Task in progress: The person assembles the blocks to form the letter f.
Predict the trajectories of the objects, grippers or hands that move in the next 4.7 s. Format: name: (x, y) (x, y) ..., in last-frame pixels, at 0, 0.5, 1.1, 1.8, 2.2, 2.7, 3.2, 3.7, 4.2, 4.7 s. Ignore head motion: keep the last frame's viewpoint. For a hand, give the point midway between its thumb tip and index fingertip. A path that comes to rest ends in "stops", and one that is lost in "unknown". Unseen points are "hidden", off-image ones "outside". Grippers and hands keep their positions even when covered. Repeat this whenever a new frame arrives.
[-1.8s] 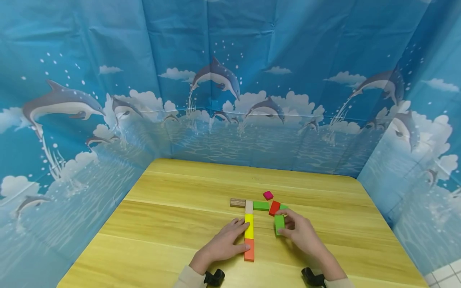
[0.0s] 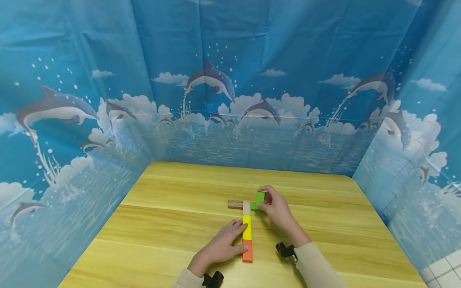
long green block: (260, 200) (256, 193) (248, 191) (246, 193) stops
right hand: (264, 197) (260, 191) (253, 188) (252, 190) (252, 192) (252, 193) (253, 189) (258, 183) (273, 191) (279, 202)

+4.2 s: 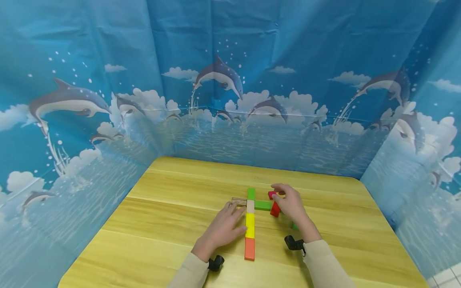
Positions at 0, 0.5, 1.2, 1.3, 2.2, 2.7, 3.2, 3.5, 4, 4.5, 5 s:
red block: (275, 210) (275, 210) (276, 210) (276, 210) (275, 209) (274, 205) (268, 198) (262, 193) (260, 186) (259, 183) (256, 184)
right hand: (278, 191) (284, 202) (280, 208) (280, 209) (281, 208) (280, 204) (272, 197) (268, 193) (265, 185) (265, 183) (261, 182)

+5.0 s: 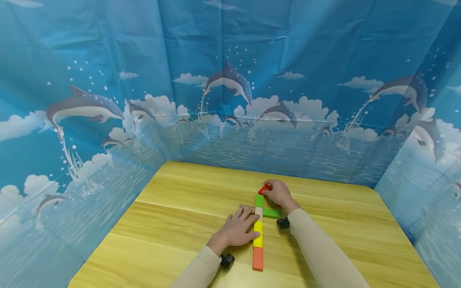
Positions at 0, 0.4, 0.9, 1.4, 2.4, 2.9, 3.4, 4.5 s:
right hand: (270, 188) (269, 188) (270, 186) (280, 188) (314, 212) (315, 228) (314, 233) (316, 234)

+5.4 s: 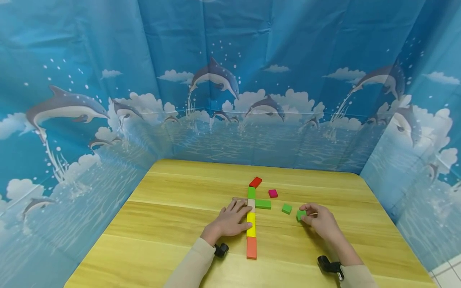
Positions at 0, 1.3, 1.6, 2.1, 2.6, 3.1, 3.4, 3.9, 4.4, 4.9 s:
small green square block: (301, 215) (290, 191) (284, 187) (276, 181) (268, 179) (265, 177) stops
right hand: (307, 213) (296, 187) (291, 183) (283, 179) (276, 176) (272, 174) stops

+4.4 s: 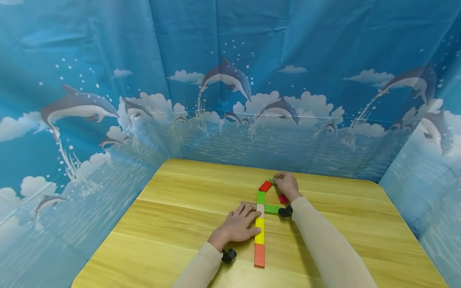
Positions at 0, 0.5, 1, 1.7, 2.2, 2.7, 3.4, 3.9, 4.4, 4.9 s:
right hand: (280, 178) (281, 177) (286, 176) (290, 181) (294, 189) (291, 195) (289, 198) stops

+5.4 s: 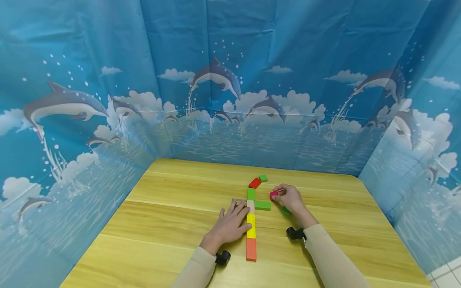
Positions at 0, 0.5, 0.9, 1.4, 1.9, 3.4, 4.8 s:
small magenta square block: (274, 194) (272, 191) (272, 188) (274, 185) (274, 181) (271, 178) (271, 178)
right hand: (280, 195) (278, 190) (277, 187) (279, 183) (281, 180) (278, 176) (290, 175)

